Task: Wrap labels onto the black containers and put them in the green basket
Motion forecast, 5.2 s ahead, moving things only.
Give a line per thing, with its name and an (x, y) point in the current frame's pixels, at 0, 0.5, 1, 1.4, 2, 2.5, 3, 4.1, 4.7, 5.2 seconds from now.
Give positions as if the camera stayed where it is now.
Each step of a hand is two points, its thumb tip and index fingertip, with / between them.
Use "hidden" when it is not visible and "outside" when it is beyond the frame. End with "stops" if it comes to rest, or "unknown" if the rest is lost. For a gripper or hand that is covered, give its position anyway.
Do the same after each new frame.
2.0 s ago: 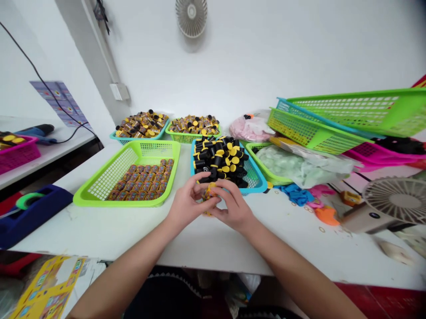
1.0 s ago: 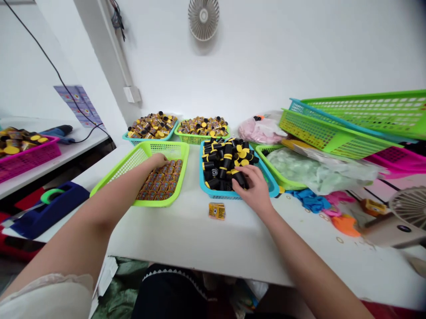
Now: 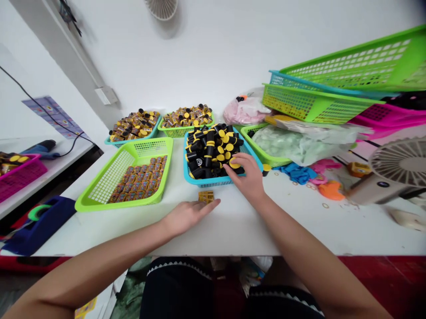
black container with yellow lid: (235, 164) (233, 164) (222, 176) (218, 181) (218, 185) (216, 187) (212, 186) (204, 188) (177, 180) hidden
yellow printed label sleeve: (206, 197) (224, 184) (215, 187) (206, 190) (209, 193) (208, 191) (208, 189) (204, 192) (177, 181) hidden
left hand: (198, 211)/(217, 203) (227, 188)/(227, 185) (207, 188)/(206, 165) (216, 190)/(196, 159) (216, 196)/(208, 167) (210, 195)/(215, 175) (210, 194)/(209, 169) (216, 199)/(199, 160) (185, 182)/(179, 177) (150, 154)/(146, 153)
right hand: (228, 166)/(230, 164) (228, 168)/(225, 160) (225, 168)/(219, 167) (215, 188)/(213, 176) (214, 190)/(219, 186) (212, 185)/(226, 193) (210, 189)/(213, 184) (210, 200)/(204, 187) (203, 182)/(200, 169) (195, 171)/(203, 173)

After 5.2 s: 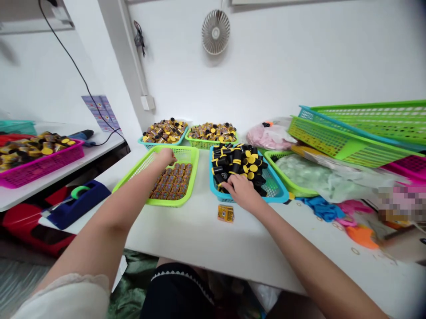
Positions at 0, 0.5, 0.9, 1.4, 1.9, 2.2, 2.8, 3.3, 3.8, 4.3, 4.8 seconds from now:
black container with yellow lid: hidden hidden (274, 183) (271, 185) (261, 188) (256, 196) (247, 203) (248, 209) (241, 206) (235, 210) (188, 169)
yellow printed label sleeve: (226, 214) (226, 214) (226, 214) (228, 212) (244, 203) (243, 205) (232, 206) (236, 212) (239, 210) (233, 214) (183, 171)
left hand: (178, 159)/(175, 157) (185, 157)/(182, 153) (225, 227)/(238, 224) (222, 225)/(237, 221) (246, 203)/(247, 196) (241, 205)/(245, 198) (247, 212)/(237, 184) (251, 218)/(242, 194) (252, 215)/(236, 188) (250, 219)/(238, 192) (198, 175)/(191, 171)

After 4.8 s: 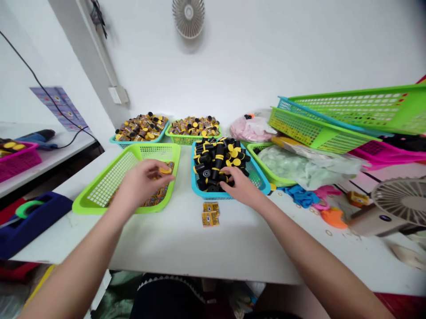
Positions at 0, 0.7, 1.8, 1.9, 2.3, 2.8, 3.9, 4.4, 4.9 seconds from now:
black container with yellow lid: hidden (223, 176) (250, 176) (250, 175) (249, 176) (252, 175) (238, 189) (232, 196) (231, 212)
yellow printed label sleeve: (211, 207) (211, 207) (211, 207) (211, 207) (211, 207) (221, 202) (225, 198) (222, 202) (228, 218)
small stack of yellow labels: (210, 219) (210, 219) (215, 272) (214, 250) (208, 228) stops
left hand: (175, 176)/(167, 172) (155, 160)/(150, 156) (204, 288)/(217, 272) (201, 264)/(214, 256) (203, 235)/(202, 243) (228, 208)/(231, 197) (228, 201)/(231, 203) (233, 212)/(227, 179) (233, 217)/(223, 177)
right hand: (222, 184)/(220, 176) (216, 180)/(216, 172) (245, 181)/(235, 176) (244, 182)/(235, 176) (244, 182)/(237, 172) (248, 181)/(240, 174) (243, 189)/(236, 178) (237, 202)/(230, 194) (238, 208)/(231, 206)

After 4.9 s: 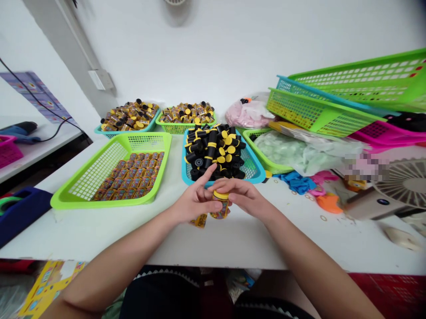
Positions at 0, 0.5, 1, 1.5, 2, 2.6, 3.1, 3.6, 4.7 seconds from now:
black container with yellow lid: (220, 201) (215, 189) (208, 197) (198, 186) hidden hidden hidden hidden hidden
black container with yellow lid: hidden hidden hidden hidden hidden (238, 159) (242, 165) (239, 168) (229, 184)
yellow printed label sleeve: (220, 207) (213, 193) (207, 201) (195, 188) hidden hidden hidden hidden hidden
yellow printed label sleeve: hidden hidden hidden hidden hidden hidden (198, 224) (206, 204) (216, 191)
left hand: (222, 206)/(214, 164) (222, 196)/(196, 160) (223, 207)/(203, 164) (208, 192)/(201, 183) (131, 145)/(127, 143) (139, 138)/(136, 134) (204, 262)/(202, 230) (209, 209)/(219, 197) (213, 191)/(212, 204)
right hand: (228, 197)/(220, 194) (215, 201)/(216, 184) (207, 212)/(206, 199) (210, 195)/(211, 177) (194, 163)/(184, 163) (233, 162)/(235, 157) (236, 167)/(242, 167) (232, 171)/(233, 160) (236, 182)/(228, 175)

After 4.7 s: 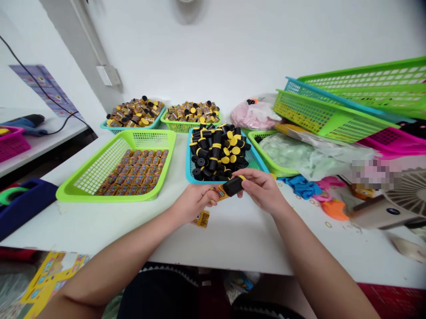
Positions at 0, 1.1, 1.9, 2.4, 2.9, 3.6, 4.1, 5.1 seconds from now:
black container with yellow lid: (234, 185) (224, 189) (212, 192) (166, 136) (166, 140) (166, 148) stops
black container with yellow lid: hidden hidden hidden hidden hidden (233, 173) (239, 168) (230, 187)
yellow printed label sleeve: (220, 191) (213, 193) (205, 194) hidden hidden (166, 148) stops
yellow printed label sleeve: hidden hidden hidden hidden hidden (195, 248) (217, 183) (219, 194)
left hand: (217, 192)/(216, 205) (226, 199)/(211, 161) (225, 201)/(220, 172) (173, 135)/(168, 134) unknown
right hand: (241, 183)/(233, 176) (231, 183)/(230, 185) (216, 206)/(219, 193) (236, 172)/(235, 162) (235, 172)/(231, 171) (224, 177)/(223, 174) (241, 175)/(242, 163) (235, 188)/(229, 181)

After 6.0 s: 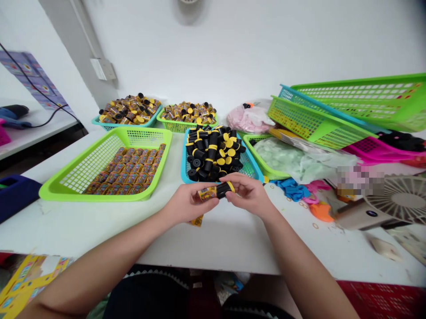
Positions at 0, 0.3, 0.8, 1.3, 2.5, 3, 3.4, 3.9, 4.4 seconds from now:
black container with yellow lid: (224, 189) (213, 194) (216, 199) (220, 204) (207, 199) (204, 193) (175, 159) hidden hidden
yellow printed label sleeve: (208, 192) (207, 195) hidden hidden (205, 204) (201, 195) (171, 159) hidden hidden
left hand: (218, 201)/(220, 188) (220, 205)/(214, 186) (212, 203)/(225, 189) (214, 205)/(222, 195) (219, 216)/(213, 189) (215, 202)/(205, 178) (184, 161)/(181, 160) (162, 144)/(158, 141) (183, 183)/(188, 178)
right hand: (226, 194)/(221, 183) (218, 201)/(212, 187) (214, 199)/(213, 192) (216, 191)/(217, 190) (203, 215)/(211, 193) (206, 205)/(205, 192) (208, 198)/(217, 174) (231, 173)/(230, 165) (219, 182)/(219, 171)

